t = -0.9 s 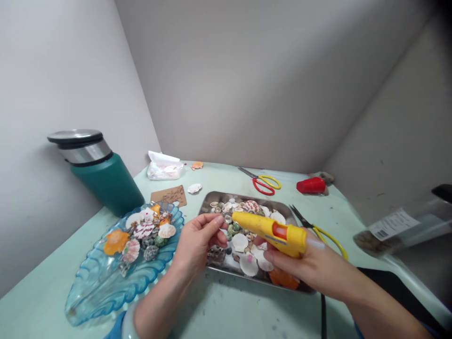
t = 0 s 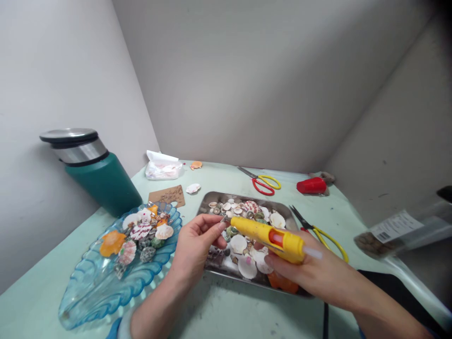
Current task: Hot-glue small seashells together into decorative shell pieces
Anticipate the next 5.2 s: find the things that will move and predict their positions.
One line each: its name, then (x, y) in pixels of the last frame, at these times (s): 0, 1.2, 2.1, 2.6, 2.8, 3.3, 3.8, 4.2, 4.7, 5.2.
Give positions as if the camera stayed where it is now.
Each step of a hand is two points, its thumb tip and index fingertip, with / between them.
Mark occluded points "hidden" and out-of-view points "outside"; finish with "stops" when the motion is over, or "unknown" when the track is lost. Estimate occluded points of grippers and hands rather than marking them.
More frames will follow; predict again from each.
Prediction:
yellow hot glue gun: (268, 236) (258, 248) (254, 254) (254, 256) (255, 254) (256, 255) (257, 253) (255, 258) (256, 256) (257, 255)
right hand: (270, 255)/(265, 260) (278, 269)/(265, 266) (277, 275)/(253, 255) (277, 274)/(256, 261) (279, 273)/(257, 259) (275, 272)/(256, 260) (276, 273)/(254, 256) stops

